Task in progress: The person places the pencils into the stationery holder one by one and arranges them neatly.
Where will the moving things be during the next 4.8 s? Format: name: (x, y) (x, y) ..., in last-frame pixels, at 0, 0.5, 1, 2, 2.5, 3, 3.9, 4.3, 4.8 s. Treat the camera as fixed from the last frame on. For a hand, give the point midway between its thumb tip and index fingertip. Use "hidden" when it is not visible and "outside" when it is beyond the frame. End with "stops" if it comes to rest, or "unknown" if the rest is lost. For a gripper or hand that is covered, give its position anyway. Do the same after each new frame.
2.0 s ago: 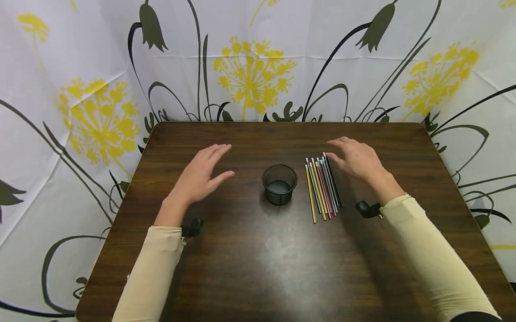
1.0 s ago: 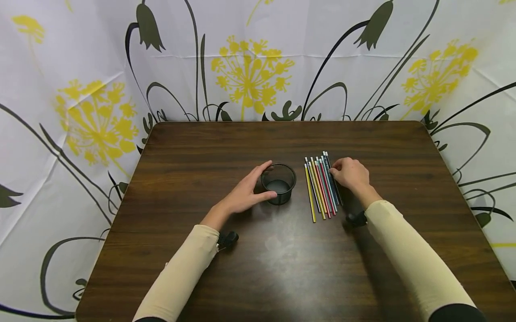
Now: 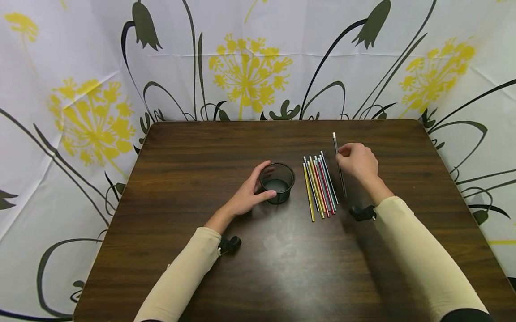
black pencil: (339, 165) (312, 142) (285, 165) (278, 173) (277, 168) stops
right hand: (327, 154) (303, 136) (276, 162) (268, 171) (267, 164) (265, 163) (303, 149) (317, 163) (317, 165)

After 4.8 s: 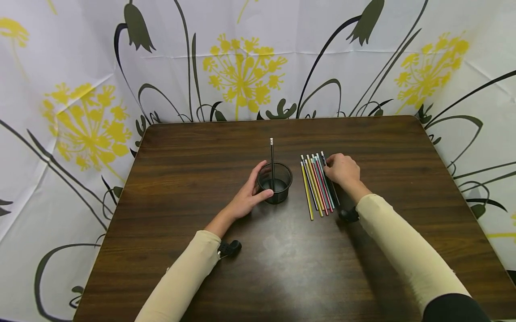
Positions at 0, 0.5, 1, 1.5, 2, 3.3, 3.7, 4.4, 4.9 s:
dark blue patterned pencil: (331, 179) (333, 177) (327, 150) (292, 148) (282, 168) (277, 166) stops
right hand: (315, 164) (318, 162) (314, 137) (284, 138) (273, 163) (267, 160) (266, 158) (274, 154) (313, 163)

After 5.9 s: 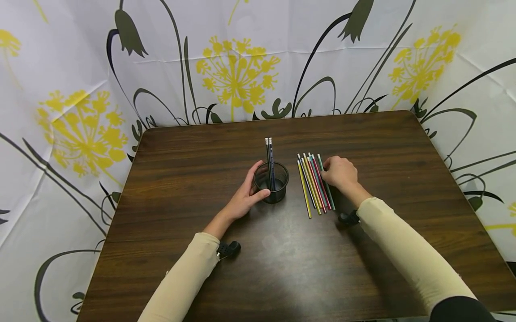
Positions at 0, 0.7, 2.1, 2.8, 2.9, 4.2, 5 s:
teal pencil: (327, 182) (323, 154) (279, 170) (277, 167) stops
right hand: (312, 169) (312, 141) (268, 166) (266, 165) (265, 164) (264, 160) (307, 159)

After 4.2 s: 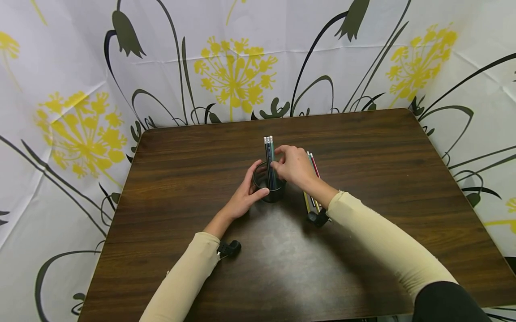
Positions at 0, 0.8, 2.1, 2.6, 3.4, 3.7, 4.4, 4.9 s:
red striped pencil: (321, 180) (321, 180) (324, 184) (325, 172) (281, 153) (268, 170) (267, 174) (267, 167)
right hand: (263, 158) (305, 157) (311, 172) (312, 156) (274, 143) (258, 160) (256, 166) (256, 160)

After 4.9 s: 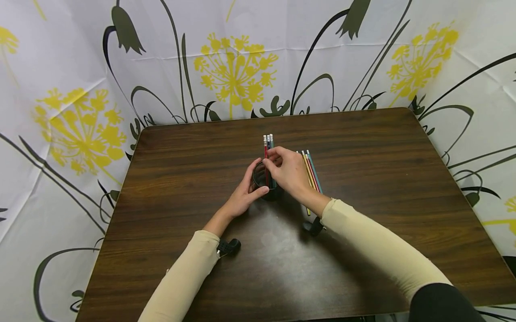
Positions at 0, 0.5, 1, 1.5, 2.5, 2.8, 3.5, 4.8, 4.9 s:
teal pencil: (316, 177) (316, 177) (316, 177) (318, 178) (322, 181) (322, 181) (307, 145) (278, 164) (278, 164)
right hand: (255, 158) (255, 155) (254, 155) (273, 145) (305, 168) (307, 168) (296, 135) (268, 158) (268, 158)

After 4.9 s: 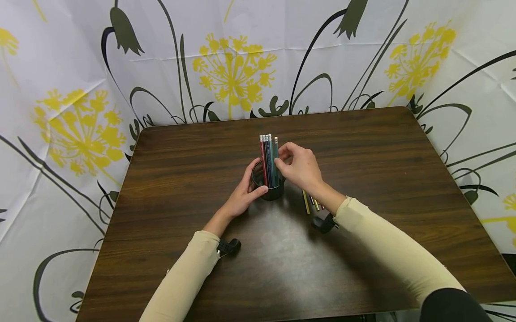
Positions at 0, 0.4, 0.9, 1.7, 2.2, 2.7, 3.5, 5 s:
red striped pencil: (315, 182) (315, 182) (315, 182) (315, 182) (315, 182) (319, 185) (305, 148) (264, 172)
right hand: (267, 158) (266, 157) (266, 155) (296, 157) (300, 166) (304, 169) (293, 133) (253, 163)

